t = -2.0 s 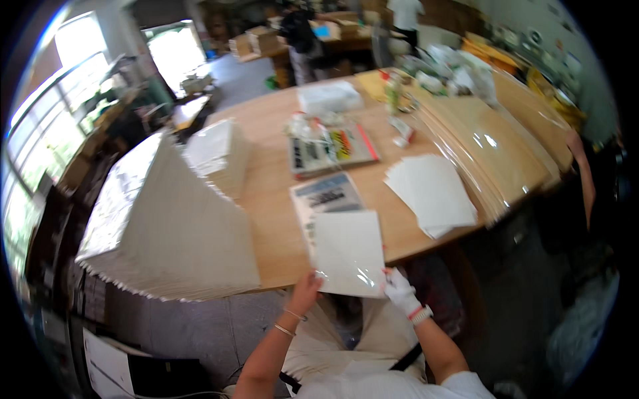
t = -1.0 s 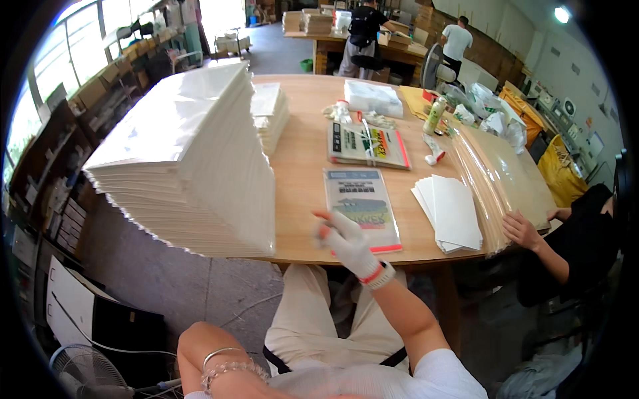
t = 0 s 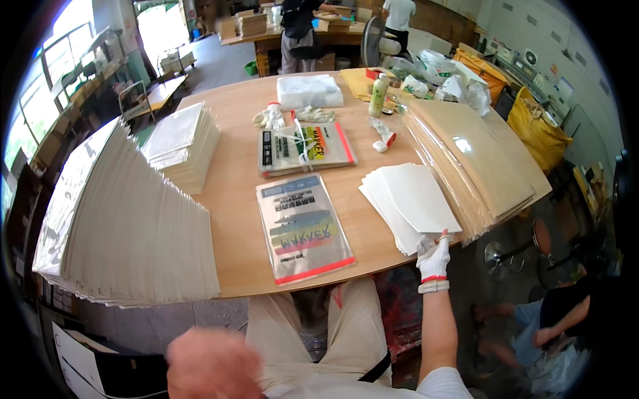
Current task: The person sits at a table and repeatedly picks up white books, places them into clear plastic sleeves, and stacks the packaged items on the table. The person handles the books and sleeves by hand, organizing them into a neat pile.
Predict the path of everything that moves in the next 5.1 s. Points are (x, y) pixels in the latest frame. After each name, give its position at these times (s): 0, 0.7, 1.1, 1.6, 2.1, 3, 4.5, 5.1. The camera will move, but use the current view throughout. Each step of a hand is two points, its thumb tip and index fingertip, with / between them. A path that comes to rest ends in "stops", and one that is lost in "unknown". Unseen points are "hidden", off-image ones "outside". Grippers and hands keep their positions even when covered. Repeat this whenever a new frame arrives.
thin white book: (421, 198) (351, 301) (347, 283) (343, 292) (320, 241) (322, 246) (66, 173) (69, 195)
clear printed plastic sleeve: (304, 227) (301, 225) (299, 221) (304, 229) (322, 246) (322, 248) (66, 173) (69, 195)
left hand: (213, 398)/(225, 397) (287, 246)/(284, 239) (284, 246)/(282, 251) (336, 284)/(334, 275) (332, 303)/(335, 297) (293, 312)/(299, 309) (38, 263)/(39, 249) (28, 280)/(23, 266)
right hand: (446, 229)/(434, 233) (401, 319)/(392, 310) (378, 318)/(374, 315) (371, 335)/(368, 328) (342, 282)/(333, 283) (426, 309)/(428, 303) (160, 225)/(152, 207) (379, 295)/(379, 290)

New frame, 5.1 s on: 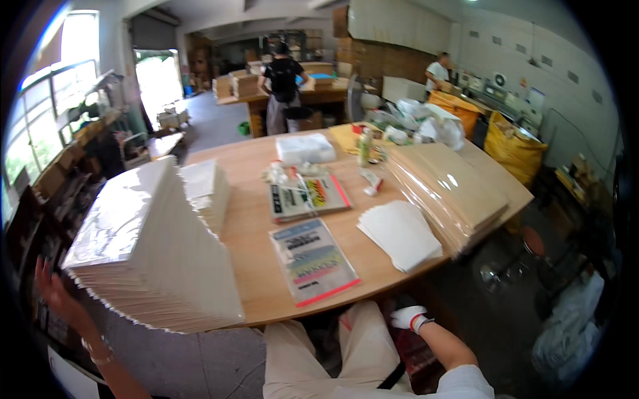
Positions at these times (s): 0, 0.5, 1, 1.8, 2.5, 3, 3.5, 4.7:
thin white book: (405, 234) (405, 234) (405, 232) (353, 299) (337, 291) (326, 277) (325, 282) (289, 265)
clear printed plastic sleeve: (313, 261) (313, 261) (310, 262) (305, 256) (334, 286) (328, 280) (326, 283) (289, 265)
left hand: (52, 275)/(47, 262) (301, 305)/(301, 296) (300, 284)/(300, 281) (299, 276)/(299, 279) (348, 332)/(348, 328) (316, 329)/(326, 330) (306, 337)/(317, 339) (285, 307)/(277, 308)
right hand: (383, 313)/(382, 310) (405, 271)/(409, 262) (426, 245)/(424, 246) (386, 319)/(381, 315) (356, 325)/(352, 321) (328, 328)/(330, 325) (426, 323)/(429, 328) (334, 298)/(330, 288)

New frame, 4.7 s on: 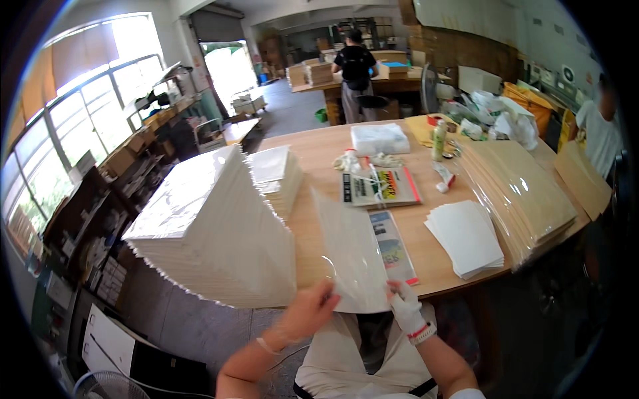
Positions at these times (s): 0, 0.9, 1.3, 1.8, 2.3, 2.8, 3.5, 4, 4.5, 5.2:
thin white book: (351, 254) (182, 190) stops
thin white book: (469, 235) (469, 235) (472, 233) (468, 238) (411, 294) (407, 298) (395, 287) (388, 271) (387, 276) (385, 278)
clear printed plastic sleeve: (351, 254) (182, 190) stops
clear printed plastic sleeve: (393, 249) (393, 249) (393, 249) (380, 250) (374, 248) (368, 247) (392, 282) (388, 274) stops
left hand: (335, 296)/(328, 296) (193, 302)/(193, 295) (346, 316)/(349, 307) (359, 275)/(359, 274) (354, 266)/(347, 266) (357, 280)/(357, 276) (394, 332)/(397, 330) (362, 326)/(371, 328) (355, 329)/(360, 329) (355, 311)/(348, 314)
right hand: (390, 293)/(388, 283) (441, 278)/(442, 272) (468, 266)/(472, 267) (486, 263)/(485, 260) (440, 317)/(436, 317) (430, 326)/(427, 321) (407, 322)/(404, 320) (381, 321)/(383, 319) (483, 331)/(485, 336) (421, 300)/(426, 304)

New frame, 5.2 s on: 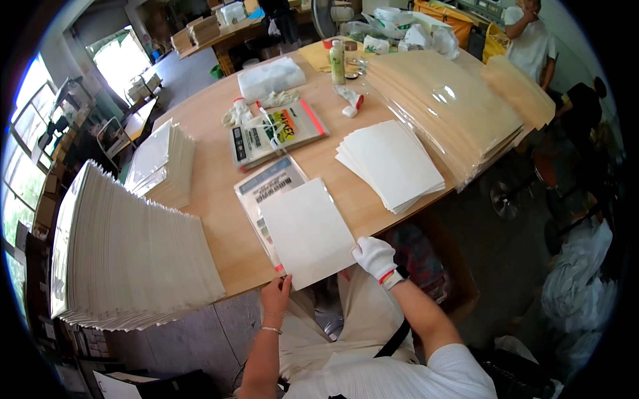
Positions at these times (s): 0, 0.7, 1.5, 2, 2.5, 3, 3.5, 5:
thin white book: (309, 231) (101, 208) (67, 241) stops
thin white book: (397, 163) (397, 163) (397, 163) (397, 163) (395, 158) (409, 163) (347, 255) (313, 225)
clear printed plastic sleeve: (309, 231) (101, 208) (67, 241) stops
clear printed plastic sleeve: (270, 186) (270, 186) (270, 186) (270, 186) (270, 186) (290, 209) (287, 207) (315, 229)
left hand: (289, 279)/(284, 283) (80, 320)/(81, 307) (169, 332)/(168, 327) (290, 285)/(291, 277) (304, 273)/(306, 263) (287, 239)/(286, 237) (272, 235)/(266, 231) (311, 287)/(323, 285)
right hand: (356, 246)/(364, 248) (177, 239)/(169, 224) (387, 214)/(389, 202) (396, 204)/(401, 196) (398, 198)/(406, 197) (425, 193)/(425, 195) (393, 274)/(384, 264) (326, 285)/(327, 283)

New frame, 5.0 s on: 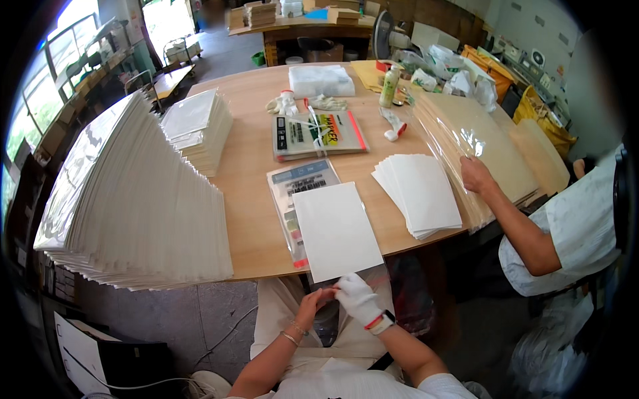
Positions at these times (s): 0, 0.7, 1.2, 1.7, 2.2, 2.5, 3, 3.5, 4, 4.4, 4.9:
thin white book: (336, 230) (331, 236) (332, 238) (325, 241) (61, 156) (82, 165) stops
thin white book: (426, 193) (426, 193) (426, 193) (426, 193) (426, 193) (426, 193) (426, 193) (433, 189) (368, 289) (364, 259) (360, 263)
clear printed plastic sleeve: (337, 234) (331, 237) (332, 238) (325, 241) (61, 156) (82, 165) stops
clear printed plastic sleeve: (302, 182) (302, 182) (302, 182) (302, 182) (302, 182) (302, 182) (302, 182) (302, 182) (317, 209) (312, 203) (315, 208)
left hand: (319, 289)/(329, 290) (302, 300)/(296, 288) (307, 281)/(299, 283) (307, 273)/(303, 269) (22, 218)/(24, 205) (42, 253)/(32, 238) (228, 303)/(226, 298) (309, 246)/(309, 235) (299, 230)/(300, 227) (300, 228)/(299, 234) (333, 254)/(325, 245)
right hand: (339, 290)/(340, 288) (408, 305)/(409, 299) (374, 266)/(377, 268) (359, 278)/(356, 268) (88, 179)/(88, 176) (188, 234)/(177, 238) (417, 233)/(425, 225) (454, 210)/(448, 215) (420, 291)/(409, 284) (404, 290)/(398, 285) (394, 298)/(390, 297)

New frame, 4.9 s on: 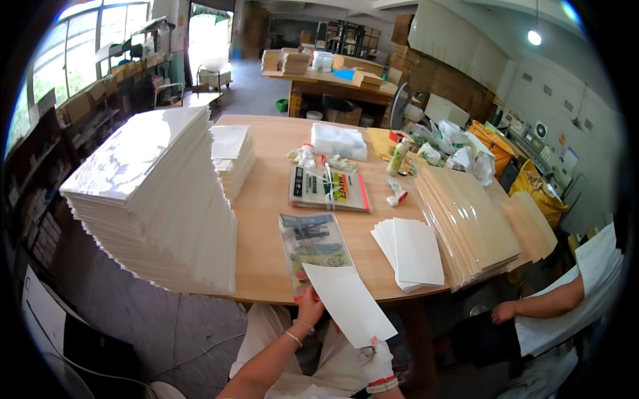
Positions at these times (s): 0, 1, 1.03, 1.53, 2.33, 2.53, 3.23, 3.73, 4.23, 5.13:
thin white book: (348, 303) (326, 275) (326, 275) (323, 277) (319, 280) (325, 285) (143, 122) (125, 148) stops
thin white book: (418, 251) (418, 251) (418, 251) (418, 251) (418, 251) (418, 251) (418, 251) (418, 251) (418, 249) (346, 316)
clear printed plastic sleeve: (316, 251) (327, 278) (327, 278) (322, 279) (319, 280) (325, 285) (143, 122) (125, 148) stops
clear printed plastic sleeve: hidden (317, 232) (317, 232) (317, 232) (317, 232) (317, 232) (317, 232) (317, 232) (317, 232) (312, 251)
left hand: (324, 294)/(318, 286) (299, 325)/(307, 327) (297, 325)/(305, 328) (289, 328)/(294, 328) (282, 310)/(280, 314) (289, 313)/(290, 318) (59, 166)/(66, 159) (58, 240)/(56, 222) (273, 314)/(273, 309) (290, 265)/(289, 263)
right hand: (375, 337)/(372, 336) (319, 326)/(321, 324) (314, 327)/(317, 325) (414, 344)/(414, 346) (357, 306)/(362, 308) (358, 315)/(360, 313) (199, 182)/(190, 173) (309, 274)/(307, 271) (408, 273)/(414, 278) (391, 338)/(383, 333)

